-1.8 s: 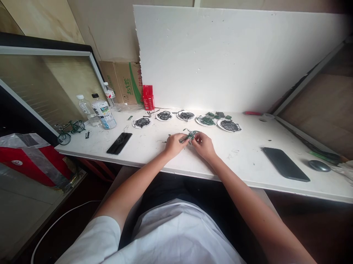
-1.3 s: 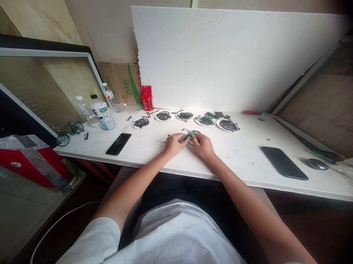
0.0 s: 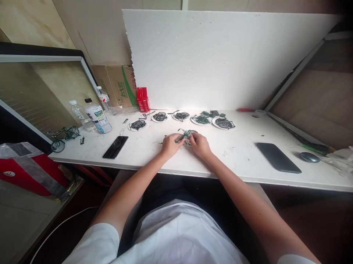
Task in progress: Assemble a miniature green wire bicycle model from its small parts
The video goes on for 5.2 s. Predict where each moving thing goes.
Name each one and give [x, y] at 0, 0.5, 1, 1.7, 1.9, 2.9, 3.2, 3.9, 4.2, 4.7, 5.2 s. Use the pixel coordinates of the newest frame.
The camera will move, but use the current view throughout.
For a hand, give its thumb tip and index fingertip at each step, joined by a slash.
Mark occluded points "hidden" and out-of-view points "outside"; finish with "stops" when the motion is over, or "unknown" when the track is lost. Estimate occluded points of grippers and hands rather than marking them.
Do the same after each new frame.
left hand: [184, 139]/[185, 139] [184, 139]/[185, 139] [183, 138]/[184, 136] [182, 137]/[182, 131] [182, 137]/[184, 134] [183, 137]/[182, 134] [185, 138]/[184, 136] [184, 138]/[184, 135] [183, 139]/[187, 134] [182, 139]/[190, 135] [185, 146]/[194, 132]
right hand: [190, 135]/[191, 142] [190, 135]/[190, 141] [190, 134]/[189, 140] [188, 136]/[189, 138] [188, 138]/[189, 137] [187, 136]/[187, 136] [188, 134]/[188, 141] [188, 134]/[188, 137] [194, 130]/[191, 139] [190, 132]/[191, 138] [192, 131]/[191, 133]

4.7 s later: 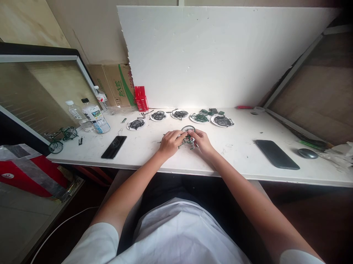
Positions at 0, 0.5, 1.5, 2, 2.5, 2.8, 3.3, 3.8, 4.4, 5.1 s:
left hand: [180, 137]/[188, 134] [184, 145]/[193, 130] [186, 133]/[187, 131] stops
right hand: [188, 130]/[190, 137] [190, 129]/[190, 131] [189, 133]/[193, 125] [187, 134]/[186, 133] stops

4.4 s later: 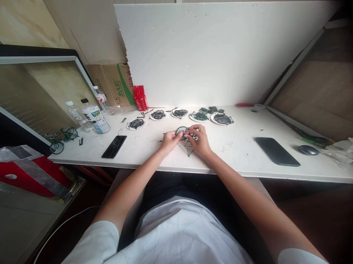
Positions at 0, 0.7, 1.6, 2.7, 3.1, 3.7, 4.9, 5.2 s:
right hand: [186, 134]/[185, 134] [185, 134]/[185, 134] [195, 127]/[190, 129] [185, 134]/[185, 137] [184, 137]/[185, 138] [184, 134]/[185, 135] [187, 130]/[187, 137] [185, 133]/[187, 138]

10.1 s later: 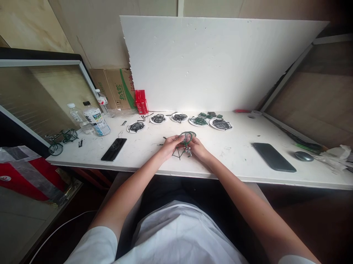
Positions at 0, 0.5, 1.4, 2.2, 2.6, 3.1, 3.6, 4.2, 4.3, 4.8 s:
left hand: [185, 137]/[186, 139] [188, 139]/[188, 138] [187, 140]/[187, 137] [188, 142]/[188, 138] [187, 140]/[187, 137] [189, 144]/[187, 139] [188, 141]/[187, 138] [189, 144]/[187, 140] [189, 145]/[187, 140] [191, 147]/[190, 144]

